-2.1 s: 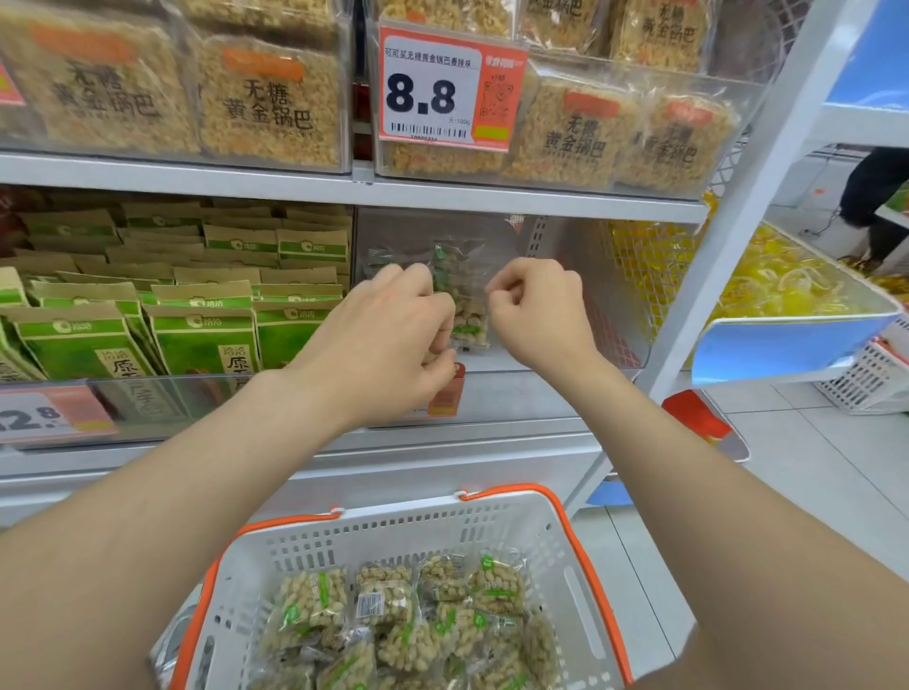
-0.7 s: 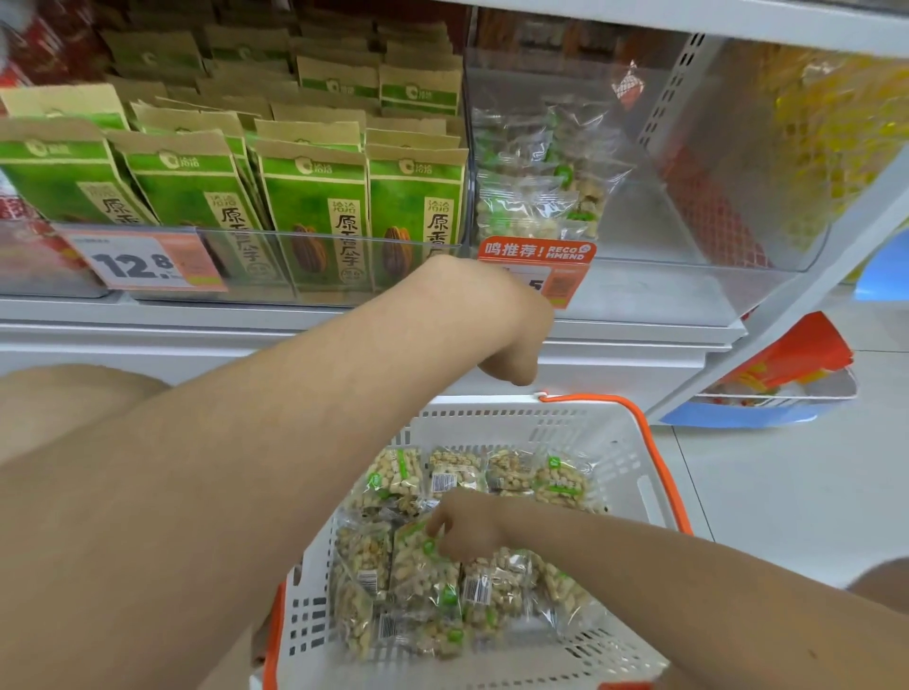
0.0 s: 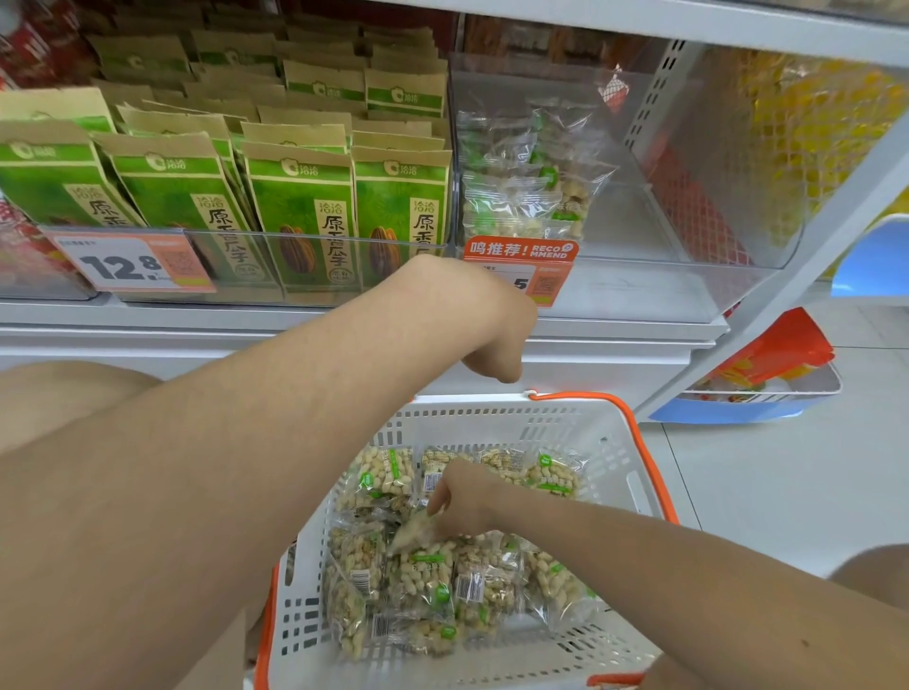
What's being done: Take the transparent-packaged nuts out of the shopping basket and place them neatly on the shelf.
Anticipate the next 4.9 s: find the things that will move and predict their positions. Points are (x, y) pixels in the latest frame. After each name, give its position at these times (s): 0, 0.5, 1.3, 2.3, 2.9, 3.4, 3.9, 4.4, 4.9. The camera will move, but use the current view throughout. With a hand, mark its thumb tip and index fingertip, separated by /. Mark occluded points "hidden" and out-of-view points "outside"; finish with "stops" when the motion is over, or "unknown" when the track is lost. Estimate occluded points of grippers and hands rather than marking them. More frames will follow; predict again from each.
clear bag of nuts: (415, 531) (438, 423) (592, 234) (566, 218) (575, 218) (585, 213) stops
clear bag of nuts: (486, 517) (486, 517) (486, 517) (486, 517) (486, 517) (486, 517) (468, 513) (465, 498) (455, 474)
left hand: (516, 365)/(494, 349) (471, 350)/(453, 344) (607, 162)/(552, 208) (543, 221)/(518, 227) (562, 221)/(558, 209) (472, 406)/(436, 397) (490, 396)/(476, 400) (490, 395)/(478, 402) (462, 422)/(445, 418)
right hand: (438, 523)/(436, 512) (468, 370)/(488, 397) (631, 167)/(634, 142) (573, 214)/(592, 201) (613, 195)/(639, 176) (531, 418)/(539, 434) (505, 529)/(481, 486) (495, 499)/(496, 498) (474, 432)/(485, 451)

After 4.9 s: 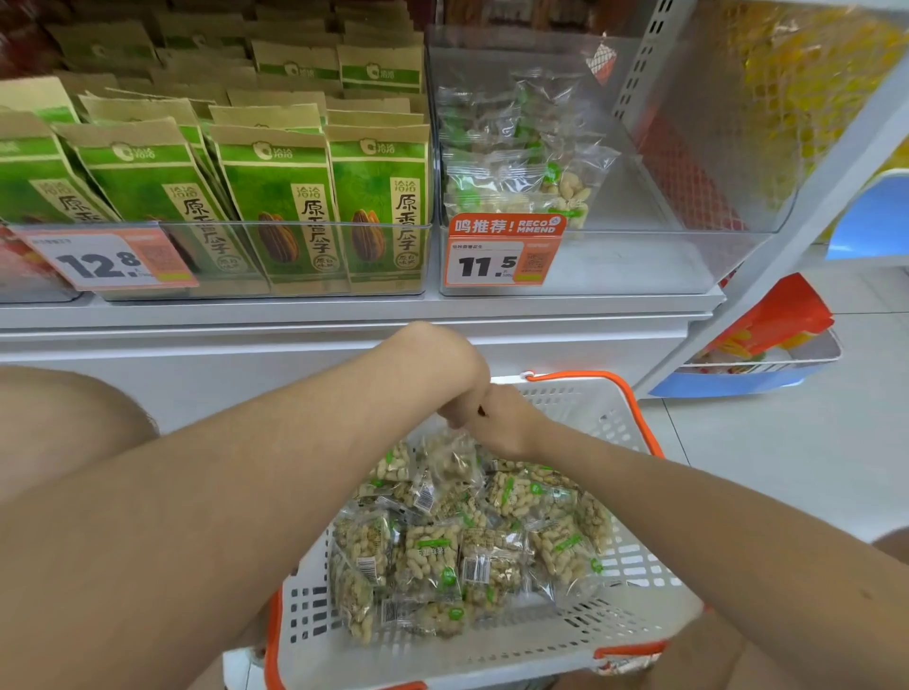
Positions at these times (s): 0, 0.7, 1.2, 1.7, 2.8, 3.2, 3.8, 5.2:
clear bag of nuts: (453, 458) (522, 335) (573, 216) (627, 127) (563, 198) (552, 199) (577, 200) (577, 200)
left hand: (457, 405)/(440, 403) (550, 270)/(489, 308) (539, 66)/(536, 170) (525, 186)/(512, 198) (531, 197)/(516, 199) (533, 200)/(518, 198) (568, 265)/(528, 273) (453, 506)/(461, 510)
right hand: (471, 416)/(483, 434) (582, 266)/(573, 317) (598, 176)/(590, 223) (688, 105)/(681, 99) (583, 209)/(610, 161) (529, 226)/(584, 178) (609, 212)/(601, 234) (491, 564)/(493, 547)

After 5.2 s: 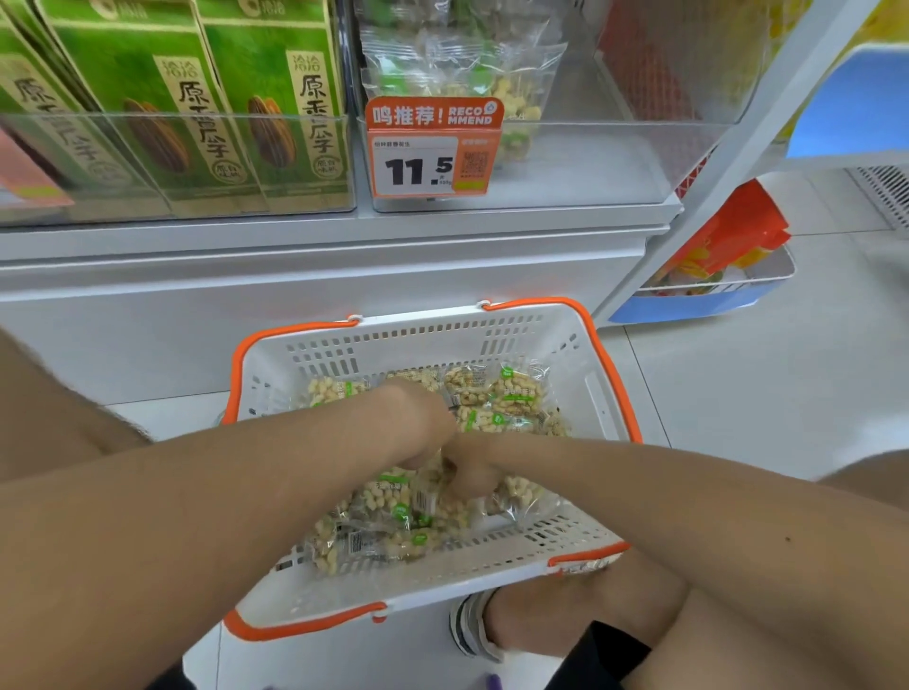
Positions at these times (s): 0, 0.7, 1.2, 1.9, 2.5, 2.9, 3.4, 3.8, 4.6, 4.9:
clear bag of nuts: (446, 487) (491, 284) (508, 114) (502, 93) (531, 120) (530, 143) stops
clear bag of nuts: (552, 424) (552, 424) (552, 424) (552, 424) (552, 424) (552, 424) (544, 426) (538, 428) (505, 398) (488, 342)
left hand: (406, 438)/(415, 441) (477, 224)/(479, 261) outside/(496, 16) (459, 82)/(453, 90) (508, 122)/(510, 103) (509, 312)/(482, 312) (484, 376)/(476, 387) (477, 377)/(467, 385) (450, 344)/(454, 355) (499, 332)/(483, 315)
right hand: (451, 491)/(455, 475) (488, 195)/(516, 273) (512, 116)/(544, 46) (549, 95)/(520, 70) (576, 96)/(559, 68) (574, 333)/(563, 339) (563, 437)/(554, 426) (558, 430)/(558, 431) (507, 366)/(525, 377) (498, 275)/(507, 290)

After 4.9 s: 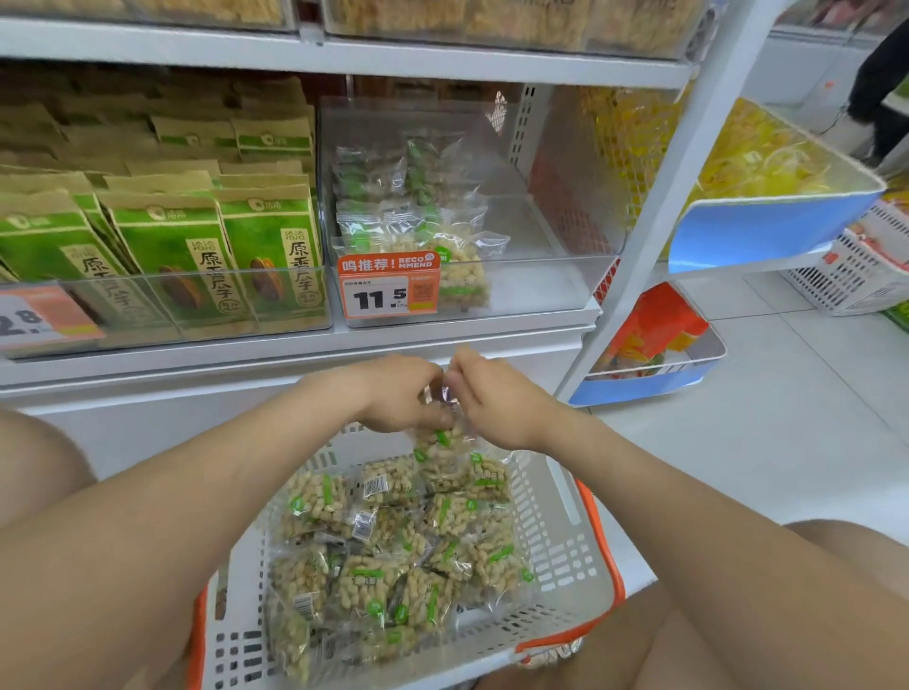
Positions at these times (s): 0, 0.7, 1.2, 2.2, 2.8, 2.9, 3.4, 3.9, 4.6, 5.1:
clear bag of nuts: (443, 431) (528, 181) (481, 215) (498, 180) (499, 190) (498, 189) (503, 176) (482, 233) (452, 239) (454, 240)
left hand: (451, 422)/(439, 408) (425, 233)/(440, 211) (430, 223)/(441, 227) (430, 223)/(436, 219) (426, 224)/(436, 216) (423, 224)/(435, 216) (422, 229)/(436, 231) (431, 220)/(437, 228) (442, 192)/(436, 237) (428, 238)/(438, 256)
right hand: (448, 374)/(458, 386) (521, 193)/(534, 160) (489, 215)/(483, 182) (506, 184)/(523, 157) (489, 216)/(508, 181) (490, 213)/(520, 169) (499, 179)/(516, 173) (484, 248)/(476, 217) (457, 247)/(452, 246) (465, 248)/(453, 251)

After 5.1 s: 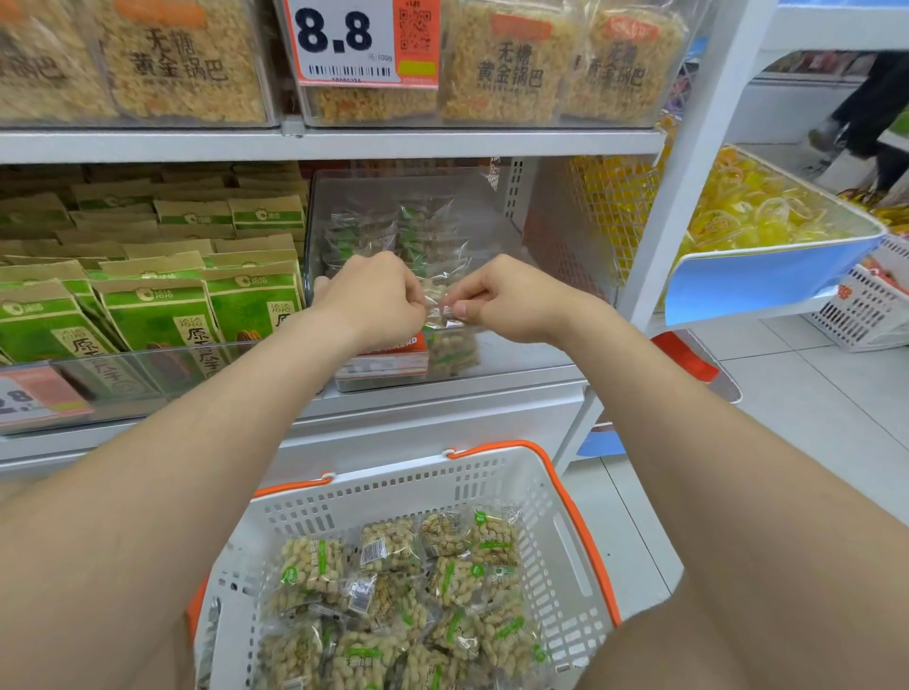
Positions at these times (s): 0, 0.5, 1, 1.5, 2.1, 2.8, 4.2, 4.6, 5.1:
clear bag of nuts: (491, 536) (491, 536) (491, 536) (491, 536) (481, 559) (458, 373) (474, 232) (482, 222) (480, 223)
left hand: (415, 303)/(425, 320) (426, 292)/(405, 332) (436, 353)/(427, 356) (409, 495)/(398, 503) (405, 483)/(408, 494) (461, 375)/(431, 371) (466, 270)/(433, 269) (466, 270)/(433, 272) (467, 261)/(442, 266)
right hand: (453, 311)/(441, 313) (462, 308)/(435, 320) (479, 341)/(484, 362) (508, 515)/(507, 515) (498, 543)/(488, 545) (466, 344)/(466, 303) (492, 237)/(531, 192) (486, 266)/(480, 237) (508, 252)/(494, 232)

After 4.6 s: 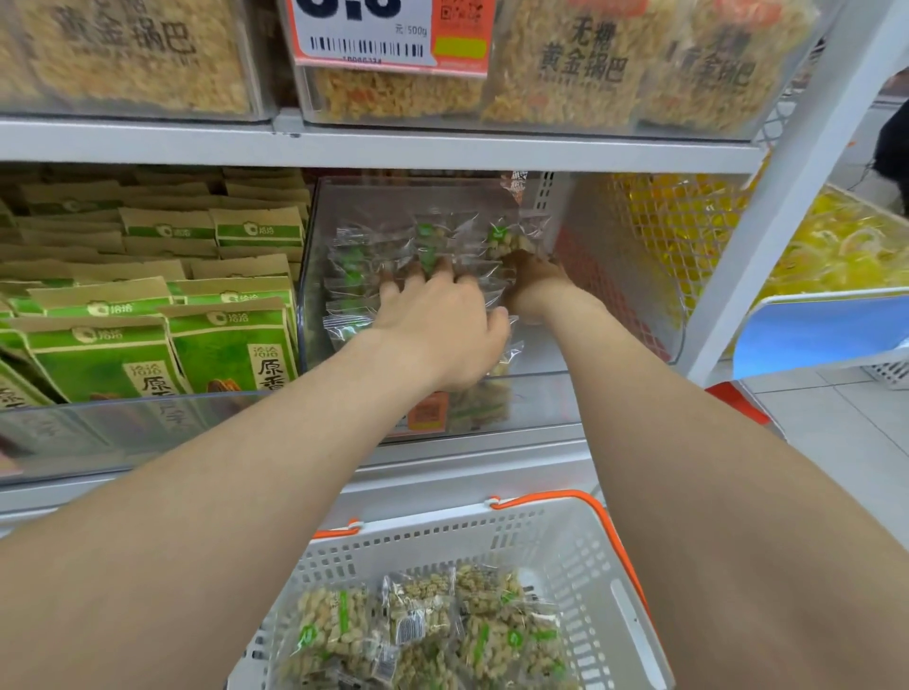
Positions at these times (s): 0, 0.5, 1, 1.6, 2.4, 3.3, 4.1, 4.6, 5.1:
clear bag of nuts: (544, 652) (544, 652) (544, 652) outside (495, 563) (576, 255) (524, 252) (535, 257) (573, 258)
left hand: (498, 305)/(455, 303) (504, 299)/(469, 300) (486, 500)/(457, 503) (484, 631)/(476, 650) (486, 480)/(467, 515) (543, 249)/(540, 218) (493, 239)/(484, 207) (505, 261)/(506, 248) (568, 306)/(551, 315)
right hand: (513, 293)/(507, 259) (544, 281)/(527, 255) (534, 537)/(515, 555) outside (538, 493)/(542, 527) (645, 289)/(639, 255) (616, 281)/(620, 282) (621, 287)/(621, 286) (588, 344)/(575, 353)

